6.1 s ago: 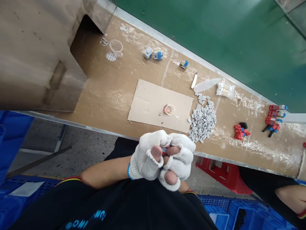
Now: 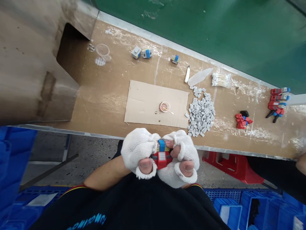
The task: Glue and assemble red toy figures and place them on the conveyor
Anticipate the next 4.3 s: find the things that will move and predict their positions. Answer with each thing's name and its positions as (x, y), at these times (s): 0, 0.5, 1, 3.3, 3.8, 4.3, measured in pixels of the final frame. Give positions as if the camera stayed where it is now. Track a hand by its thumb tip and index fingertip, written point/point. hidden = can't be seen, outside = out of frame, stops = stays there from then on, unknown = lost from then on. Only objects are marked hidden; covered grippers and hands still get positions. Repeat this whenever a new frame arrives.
red toy figure with blue, yellow and grey lower body: (162, 155) (163, 144) (165, 147) (173, 144) (173, 144) (174, 148)
right hand: (173, 166)/(162, 159) (148, 164)/(157, 151) (190, 151)/(165, 138) (190, 130)/(170, 129) (188, 131)/(172, 136) (196, 138)/(174, 143)

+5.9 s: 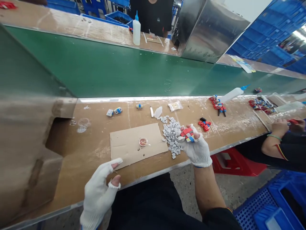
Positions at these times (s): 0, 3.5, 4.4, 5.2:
red toy figure with blue, yellow and grey lower body: (188, 134) (180, 95) stops
red toy torso block: hidden outside (112, 176) (126, 151)
left hand: (115, 172)/(117, 164) outside (120, 183)/(114, 184) (126, 159)/(124, 157)
right hand: (188, 133)/(190, 128) (167, 170)/(168, 164) (165, 159)/(165, 161) (160, 132)/(162, 137)

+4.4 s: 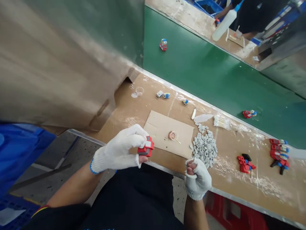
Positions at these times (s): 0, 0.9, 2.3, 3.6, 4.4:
red toy torso block: (146, 146) (159, 134) (146, 130) (170, 118) (166, 124)
small white-handled blade tool: (194, 114) (194, 114) (194, 114) (203, 119) (176, 123)
left hand: (148, 156)/(147, 154) (156, 139)/(157, 138) (152, 135)/(146, 126) (167, 116)/(173, 113) (166, 109)/(168, 125)
right hand: (188, 166)/(186, 167) (199, 138)/(198, 145) unknown

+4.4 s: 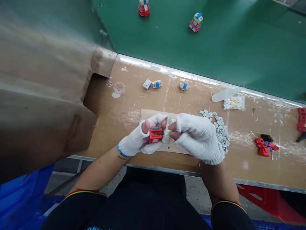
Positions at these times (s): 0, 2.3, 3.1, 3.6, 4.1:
red toy torso block: (155, 135) (152, 141) (152, 144) stops
small white-handled blade tool: (170, 132) hidden (162, 140) (162, 140) (162, 143)
left hand: (148, 118)/(161, 131) (151, 120)/(165, 138) (156, 120)/(162, 139) (156, 121)/(163, 140) (150, 121)/(161, 142)

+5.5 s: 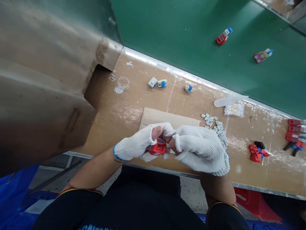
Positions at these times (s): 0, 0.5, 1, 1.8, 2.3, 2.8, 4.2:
red toy torso block: (158, 148) (158, 152) (157, 156) (156, 159) (156, 158) (155, 156) (153, 153)
left hand: (167, 125)/(166, 144) (176, 130)/(167, 150) (181, 135)/(171, 156) (182, 139)/(161, 159) (183, 139)/(160, 165) (177, 137)/(168, 155) (171, 129)/(165, 151)

